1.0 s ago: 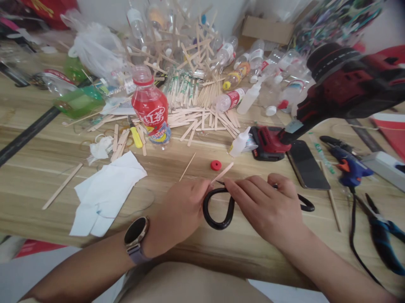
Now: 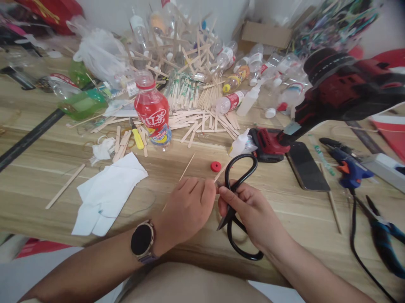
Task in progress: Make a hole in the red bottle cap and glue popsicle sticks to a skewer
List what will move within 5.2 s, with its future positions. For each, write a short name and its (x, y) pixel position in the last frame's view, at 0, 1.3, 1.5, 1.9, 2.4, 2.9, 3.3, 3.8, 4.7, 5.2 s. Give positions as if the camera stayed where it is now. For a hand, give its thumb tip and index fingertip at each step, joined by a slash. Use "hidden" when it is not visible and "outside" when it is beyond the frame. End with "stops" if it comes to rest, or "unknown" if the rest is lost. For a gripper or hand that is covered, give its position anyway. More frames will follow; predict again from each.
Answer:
black scissors: (232, 207) (242, 184) (240, 182) (239, 182) (242, 182) (239, 185) (244, 185) (241, 187) (242, 187) (247, 196)
left hand: (211, 191)/(213, 190) (211, 183)/(211, 193) (213, 182)/(211, 196) (213, 185)/(209, 199) (215, 185)/(211, 200) (215, 188)/(210, 203) (218, 187)/(212, 203) (216, 188)/(209, 203) (215, 186)/(212, 201) (211, 179)/(211, 192)
right hand: (217, 185)/(222, 210) (226, 179)/(225, 182) (219, 181)/(222, 176) (218, 184)/(223, 181) (220, 184)/(224, 180) (219, 188)/(222, 182) (223, 189)/(225, 186) (219, 190)/(223, 185) (220, 189)/(223, 186) (227, 185)/(227, 189)

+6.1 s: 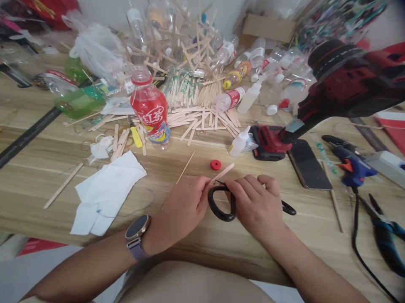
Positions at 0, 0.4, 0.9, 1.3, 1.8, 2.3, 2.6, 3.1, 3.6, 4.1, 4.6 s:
black scissors: (233, 202) (233, 202) (236, 206) (253, 182) (253, 191) stops
wooden popsicle stick: (217, 176) (217, 177) (220, 178) (218, 169) (221, 193) (220, 174) (193, 229) (217, 175) (228, 171) (223, 172) (223, 174)
long bamboo skewer: (180, 177) (180, 177) (180, 177) (180, 177) (180, 177) (185, 167) (169, 195) (164, 210) (151, 240) (172, 231) (174, 231)
right hand: (233, 184)/(227, 189) (229, 184)/(225, 188) (221, 184)/(228, 206) (238, 184)/(243, 189) (228, 193)/(225, 187) (227, 184)/(222, 182) (206, 219)/(207, 226) (224, 181)/(221, 183) (229, 176)/(222, 170) (226, 179)/(216, 171) (226, 182)/(218, 173)

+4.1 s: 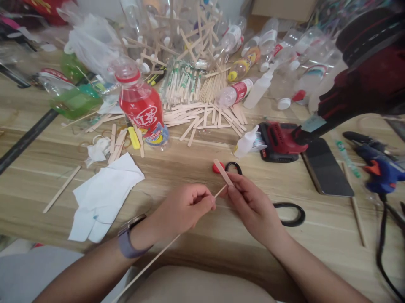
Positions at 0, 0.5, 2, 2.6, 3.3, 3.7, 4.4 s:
wooden popsicle stick: (226, 178) (226, 179) (221, 194) (233, 202) (234, 208) (292, 153) (177, 190)
long bamboo skewer: (168, 247) (170, 248) (161, 258) (176, 252) (178, 254) (171, 242) (148, 198)
left hand: (211, 200)/(212, 213) (213, 201)/(213, 214) (225, 195)/(223, 212) (235, 210)/(227, 227) (233, 214)/(228, 234) (221, 200)/(219, 210) (182, 157)/(183, 159)
right hand: (229, 186)/(218, 175) (229, 190)/(220, 178) (231, 204)/(230, 192) (238, 212)/(231, 215) (240, 217)/(229, 217) (279, 170)/(266, 180) (230, 190)/(224, 190)

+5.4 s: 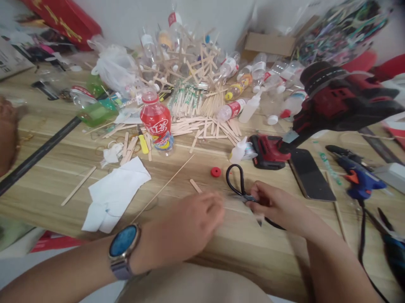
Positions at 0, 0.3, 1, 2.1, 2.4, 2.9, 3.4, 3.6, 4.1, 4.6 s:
black scissors: (249, 199) (251, 199) (260, 190) (229, 204) (229, 204) (218, 201) (218, 202) (215, 203) (243, 227) (218, 203)
wooden popsicle stick: hidden hidden (221, 217) (218, 209) stops
left hand: (214, 212)/(216, 209) (188, 221)/(198, 214) (210, 212)/(210, 214) (201, 231)/(212, 218) (201, 231)/(212, 217) (204, 236)/(212, 224) (210, 236)/(214, 223) (204, 237)/(210, 226) (172, 218)/(176, 222) (157, 200)/(162, 203)
right hand: (249, 201)/(257, 201) (249, 201)/(260, 201) (254, 193)/(262, 202) (230, 209)/(235, 210) (230, 210)/(234, 209) (233, 203)/(233, 206) (235, 206)/(233, 212) (237, 212)/(233, 214) (232, 220)/(239, 232) (239, 217)/(234, 221)

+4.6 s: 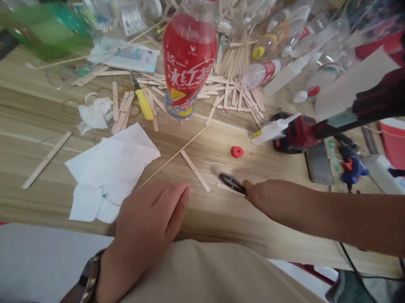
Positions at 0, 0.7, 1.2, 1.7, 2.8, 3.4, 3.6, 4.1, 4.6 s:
black scissors: (239, 187) (278, 215) (247, 188) hidden (273, 172) (269, 176) (269, 178) (274, 181) (262, 194)
wooden popsicle stick: (232, 189) (232, 189) (232, 189) (235, 181) (230, 161) (231, 164) (230, 163) (236, 165) (234, 161)
left hand: (185, 191)/(186, 191) (182, 189)/(183, 190) (189, 210)/(181, 216) (239, 199)/(234, 206) (249, 171)/(249, 173) (245, 177)/(254, 166) (243, 177)/(255, 165) (242, 180)/(257, 166) (247, 180)/(256, 171)

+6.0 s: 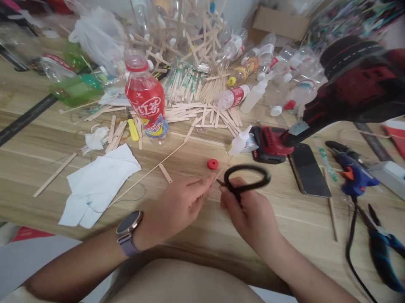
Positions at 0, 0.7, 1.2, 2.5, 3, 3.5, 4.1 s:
black scissors: (239, 188) (236, 187) (238, 188) (272, 184) (236, 195) (233, 195) (231, 194)
wooden popsicle stick: (215, 176) (216, 176) (219, 176) (171, 137) (214, 167) (216, 174) (214, 175)
left hand: (206, 190)/(220, 177) (207, 191)/(217, 178) (208, 192)/(221, 177) (197, 161)/(181, 180) (209, 179)/(214, 178) (210, 183)/(212, 191) (207, 186)/(211, 190)
right hand: (226, 186)/(222, 199) (224, 186)/(220, 196) (223, 186)/(224, 205) (240, 184)/(237, 200) (220, 190)/(219, 204) stops

